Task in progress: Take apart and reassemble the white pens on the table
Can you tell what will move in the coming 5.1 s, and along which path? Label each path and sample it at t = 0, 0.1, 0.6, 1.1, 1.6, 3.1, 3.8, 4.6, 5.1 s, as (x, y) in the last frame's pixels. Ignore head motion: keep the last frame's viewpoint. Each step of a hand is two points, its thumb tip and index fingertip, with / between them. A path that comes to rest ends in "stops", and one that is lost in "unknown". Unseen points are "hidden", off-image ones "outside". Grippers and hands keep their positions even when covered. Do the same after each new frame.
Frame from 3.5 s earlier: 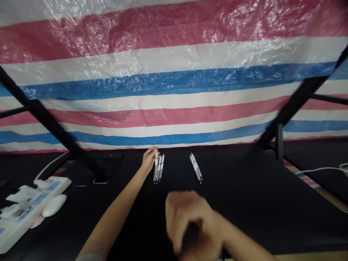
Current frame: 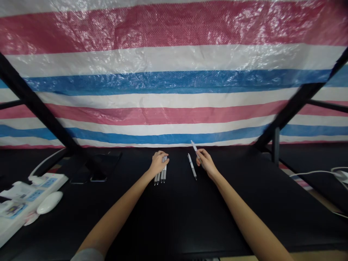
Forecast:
white pen with grey grip: (196, 151) (188, 153) (178, 156) (178, 157) (179, 156) (180, 155) (178, 157) (169, 155) (171, 156)
left hand: (167, 159)/(169, 156) (168, 159)/(169, 156) (170, 157)/(171, 154) (166, 152)/(166, 162) (169, 156)/(169, 155) (168, 155)/(168, 155) (168, 153)/(165, 162) (156, 147)/(153, 158) (159, 148)/(155, 159)
right hand: (196, 151)/(196, 154) (190, 155)/(190, 155) (185, 157)/(182, 155) (186, 160)/(185, 157) (187, 158)/(186, 156) (187, 158)/(187, 156) stops

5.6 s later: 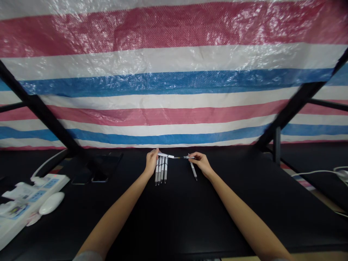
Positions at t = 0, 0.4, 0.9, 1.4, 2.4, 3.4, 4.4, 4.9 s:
white pen with grey grip: (171, 157) (174, 157) (177, 158) stops
left hand: (158, 148)/(156, 159) (161, 149)/(160, 160) (165, 152)/(166, 158) (166, 153)/(166, 160) (167, 154)/(167, 161) (167, 154)/(167, 157) (166, 152)/(166, 156) (168, 155)/(170, 156)
right hand: (188, 159)/(190, 157) (188, 159)/(190, 157) (186, 162)/(186, 160) (186, 161)/(187, 159) (186, 161)/(186, 159) (189, 155)/(185, 153) (185, 160)/(186, 159) (190, 154)/(188, 166)

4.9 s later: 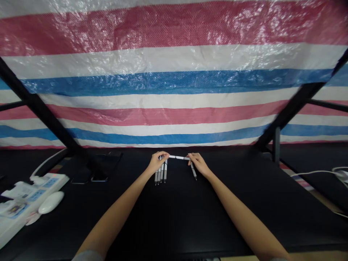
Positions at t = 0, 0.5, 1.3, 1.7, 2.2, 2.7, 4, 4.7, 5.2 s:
white pen with grey grip: (179, 157) (177, 158) (165, 160) (164, 163) (163, 164) (157, 162) (160, 165) stops
left hand: (168, 155)/(169, 156) (168, 157)/(169, 155) (158, 148)/(157, 145) (160, 150)/(160, 146) (160, 150)/(160, 147) (158, 147)/(157, 143) (163, 148)/(169, 147) (161, 148)/(164, 146) (160, 148)/(163, 146)

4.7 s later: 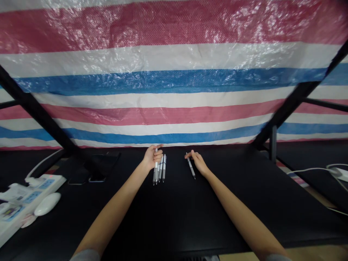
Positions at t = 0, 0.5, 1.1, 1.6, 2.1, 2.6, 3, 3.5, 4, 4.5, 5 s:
white pen with grey grip: (156, 166) (156, 166) (167, 165) (165, 169) (169, 171) (169, 171) (169, 171) (169, 171) (175, 170) (169, 171) (168, 169)
white pen with grey grip: (191, 166) (191, 166) (191, 166) (191, 166) (190, 165) (185, 156) (180, 160) (178, 159) (184, 151) stops
left hand: (159, 147)/(162, 145) (158, 148)/(161, 145) (170, 154)/(168, 144) (170, 159)/(172, 155) (173, 160)/(173, 156) (175, 159)/(177, 152) (174, 159)/(175, 157) (169, 155)/(168, 161) (177, 173)/(178, 165) (171, 172)/(171, 165) (171, 159)/(171, 152)
right hand: (192, 150)/(185, 159) (192, 150)/(185, 158) (191, 150)/(185, 158) (191, 151)/(185, 159) (188, 163)/(185, 156) (187, 158)/(186, 157) (184, 162)/(182, 160) (185, 161)/(184, 160) (191, 154)/(190, 153) stops

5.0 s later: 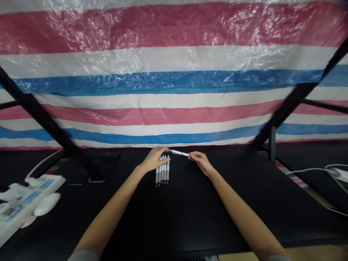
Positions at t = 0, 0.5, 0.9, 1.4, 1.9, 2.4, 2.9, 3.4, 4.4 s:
white pen with grey grip: (181, 153) (178, 157) (178, 157) (178, 158) (177, 157) (175, 157) (165, 153) (168, 154) (171, 158)
left hand: (170, 159)/(171, 152) (168, 155)/(167, 159) (169, 159)/(167, 158) (169, 161)/(168, 159) (167, 156)/(165, 161) (163, 149)/(161, 158) (155, 147)/(154, 154) (157, 154)/(157, 159) (160, 158)/(160, 161)
right hand: (190, 155)/(189, 154) (187, 159)/(186, 158) (187, 159)/(187, 157) (186, 159)/(187, 157) (186, 161)/(187, 159) (187, 160)/(188, 158) (187, 159)/(188, 158) (190, 154)/(187, 152) (185, 158)/(186, 159)

